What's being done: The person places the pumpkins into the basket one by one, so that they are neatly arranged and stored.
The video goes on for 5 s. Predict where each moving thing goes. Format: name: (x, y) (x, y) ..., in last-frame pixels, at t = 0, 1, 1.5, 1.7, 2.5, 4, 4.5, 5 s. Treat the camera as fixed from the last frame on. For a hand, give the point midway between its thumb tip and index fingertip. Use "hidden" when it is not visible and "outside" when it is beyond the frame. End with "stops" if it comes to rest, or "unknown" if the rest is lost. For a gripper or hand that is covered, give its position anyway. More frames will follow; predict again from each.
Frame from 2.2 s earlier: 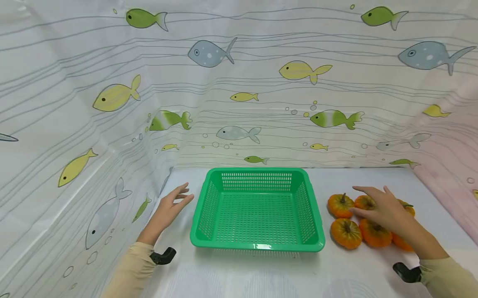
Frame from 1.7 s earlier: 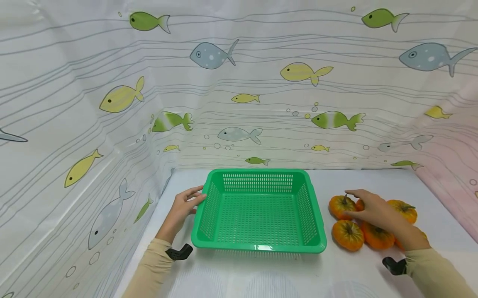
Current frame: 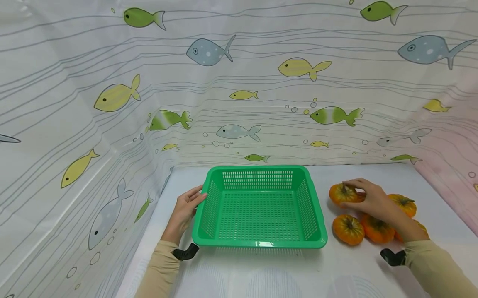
small orange pumpkin: (343, 195) (318, 180) (297, 178) (290, 178) (261, 183) (234, 196) stops
right hand: (339, 195) (314, 180) (292, 179) (285, 179) (255, 185) (228, 196) stops

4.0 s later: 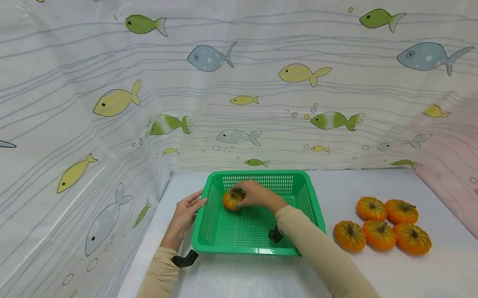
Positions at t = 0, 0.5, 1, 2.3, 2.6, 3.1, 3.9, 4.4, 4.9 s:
right hand: (228, 200) (228, 201) (229, 199) (249, 183) (263, 182) (289, 181) (334, 193) (358, 206) (366, 210)

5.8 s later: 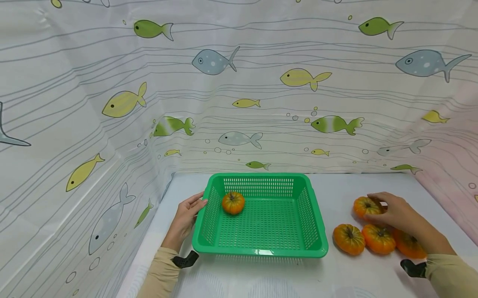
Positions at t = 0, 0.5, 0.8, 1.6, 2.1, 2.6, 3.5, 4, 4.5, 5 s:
small orange pumpkin: (367, 209) (361, 203) (355, 200) (336, 189) (319, 186) (302, 185) (276, 186) (266, 191) (261, 198) (259, 201)
right hand: (362, 208) (355, 203) (349, 199) (332, 188) (314, 185) (296, 185) (270, 187) (259, 192) (253, 199) (251, 202)

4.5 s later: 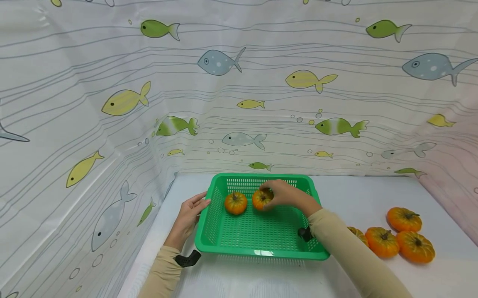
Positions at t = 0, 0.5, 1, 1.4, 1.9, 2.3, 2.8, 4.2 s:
right hand: (256, 200) (254, 203) (252, 205) (252, 205) (252, 202) (251, 200) (258, 195) (315, 187)

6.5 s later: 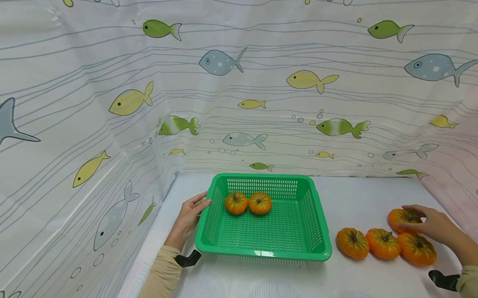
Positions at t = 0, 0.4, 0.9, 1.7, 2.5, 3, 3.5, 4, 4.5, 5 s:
small orange pumpkin: (404, 220) (403, 219) (399, 214) (374, 204) (345, 195) (325, 189) (310, 189) (295, 190) (286, 194) (283, 201)
right hand: (398, 217) (398, 215) (393, 209) (366, 202) (337, 193) (316, 188) (301, 188) (287, 189) (277, 195) (275, 203)

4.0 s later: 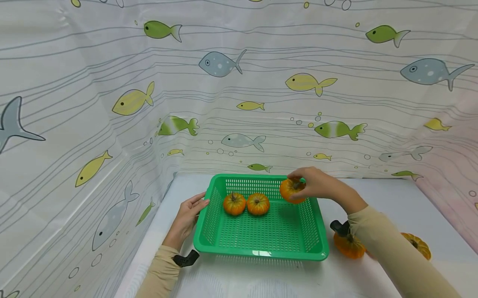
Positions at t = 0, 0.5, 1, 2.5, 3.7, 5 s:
small orange pumpkin: (294, 190) (284, 195) (281, 201) (281, 207) stops
right hand: (285, 189) (275, 195) (274, 204) (273, 205) (274, 197) (313, 210)

